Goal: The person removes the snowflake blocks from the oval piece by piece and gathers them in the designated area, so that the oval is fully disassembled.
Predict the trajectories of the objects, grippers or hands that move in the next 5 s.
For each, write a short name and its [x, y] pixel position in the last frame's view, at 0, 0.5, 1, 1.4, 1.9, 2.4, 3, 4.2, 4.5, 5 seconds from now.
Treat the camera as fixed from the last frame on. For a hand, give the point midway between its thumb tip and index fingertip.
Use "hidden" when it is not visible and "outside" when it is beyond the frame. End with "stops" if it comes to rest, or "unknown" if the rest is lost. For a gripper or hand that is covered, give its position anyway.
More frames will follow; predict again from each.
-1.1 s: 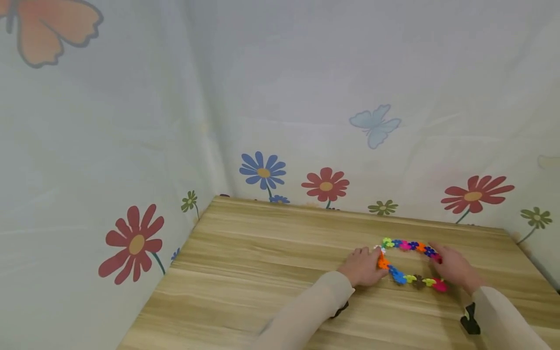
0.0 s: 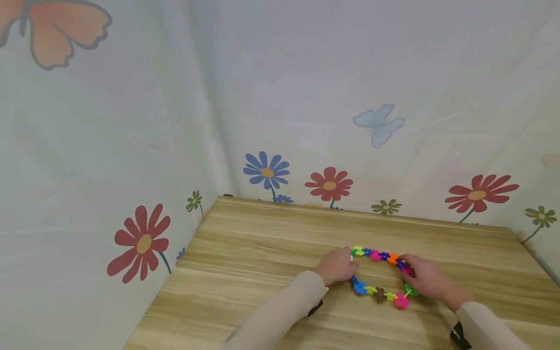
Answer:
multicolored snowflake block ring: [382, 276] [358, 286] [341, 289] [333, 290] [328, 288] [329, 288] [328, 288] [328, 288] [331, 290] [335, 291]
orange snowflake block: [393, 259] [370, 265] [352, 266] [343, 267] [336, 263] [335, 261] [338, 262] [338, 257] stops
dark blue snowflake block: [401, 263] [378, 269] [361, 271] [351, 270] [345, 266] [343, 264] [345, 264] [346, 259] [349, 259] [349, 255]
pink snowflake block: [408, 270] [384, 276] [367, 275] [357, 275] [352, 270] [351, 265] hidden hidden hidden hidden
left hand: [345, 260] [320, 269] [305, 272] [307, 266] [318, 263] [320, 262] [325, 261] [319, 262] stops
right hand: [389, 265] [367, 269] [350, 270] [341, 270] [334, 265] [330, 260] [326, 262] [327, 255] [331, 254] [337, 254]

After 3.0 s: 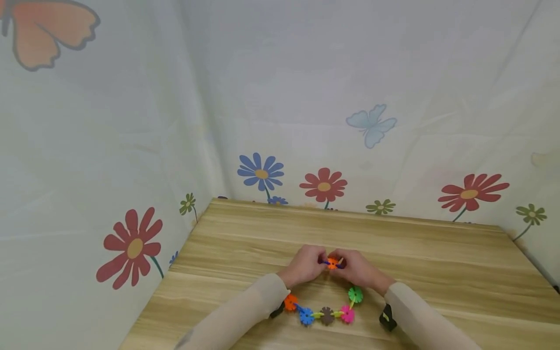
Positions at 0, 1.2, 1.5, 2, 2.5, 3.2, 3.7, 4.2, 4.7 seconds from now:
multicolored snowflake block ring: [323, 290] [323, 289] [326, 292] [330, 292] [333, 294] stops
orange snowflake block: [333, 263] [333, 258] [335, 259] [334, 255] [332, 258] [327, 263] [325, 261] [324, 262] [322, 257]
right hand: [321, 263] [322, 257] [326, 255] [332, 255] [330, 258] [330, 261] [328, 261] [329, 262] [332, 259]

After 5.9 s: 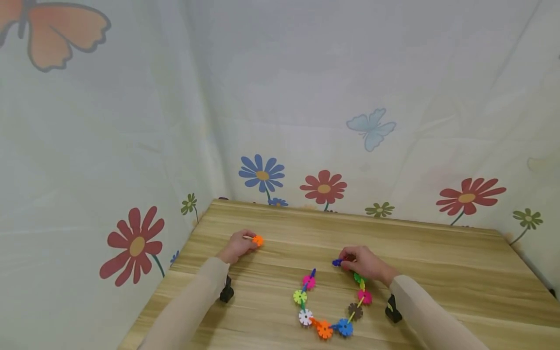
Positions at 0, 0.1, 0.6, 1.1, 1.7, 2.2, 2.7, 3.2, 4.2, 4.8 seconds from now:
orange snowflake block: [258, 241] [254, 240] [244, 239] stops
left hand: [253, 240] [249, 239] [239, 237] [236, 233] [270, 235] [306, 254] [317, 257] [319, 258] [325, 259] [323, 255]

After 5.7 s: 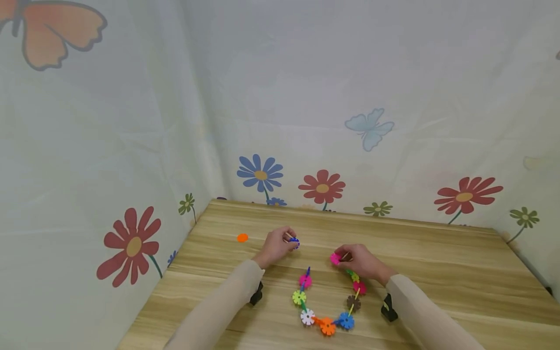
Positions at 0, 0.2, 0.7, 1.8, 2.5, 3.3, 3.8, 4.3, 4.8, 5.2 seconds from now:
dark blue snowflake block: [294, 242] [287, 241] [271, 241] [258, 238] stops
pink snowflake block: [335, 259] [335, 258] [334, 259] [334, 259] [333, 257] [329, 258] [326, 259] stops
brown snowflake block: [344, 257] [344, 256] [343, 257] [343, 256] [341, 255] [337, 256] [335, 257] [332, 258] stops
left hand: [292, 239] [284, 239] [267, 240] [252, 235] [281, 243] [313, 256] stops

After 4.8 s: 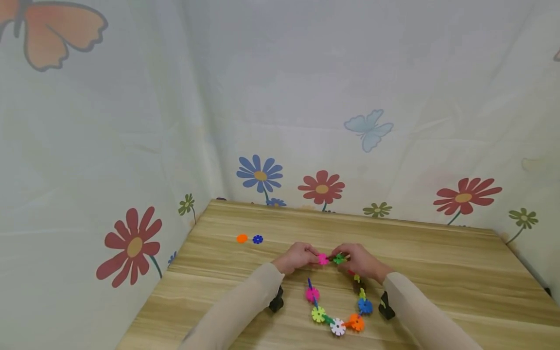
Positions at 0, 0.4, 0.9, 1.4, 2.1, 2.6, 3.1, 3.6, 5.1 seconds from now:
pink snowflake block: [323, 259] [323, 261] [321, 261] [320, 261] [312, 257] [298, 251] [285, 247] [279, 245] hidden
left hand: [315, 256] [317, 256] [317, 257] [315, 257] [307, 253] [293, 246] [282, 245] [276, 244] [282, 240]

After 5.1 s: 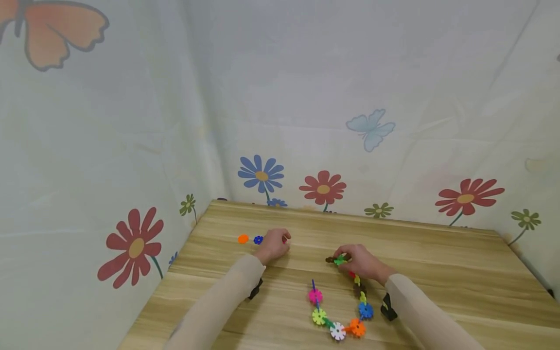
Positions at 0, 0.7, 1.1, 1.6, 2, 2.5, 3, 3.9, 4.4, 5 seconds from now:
brown snowflake block: [330, 260] [328, 259] [328, 260] [326, 259] [325, 259] [325, 257] [326, 257] [314, 250] [298, 253] [275, 255]
left hand: [284, 241] [314, 259] [319, 260] [318, 261] [320, 261] [321, 258] [321, 258] [311, 251] [294, 252] [272, 254]

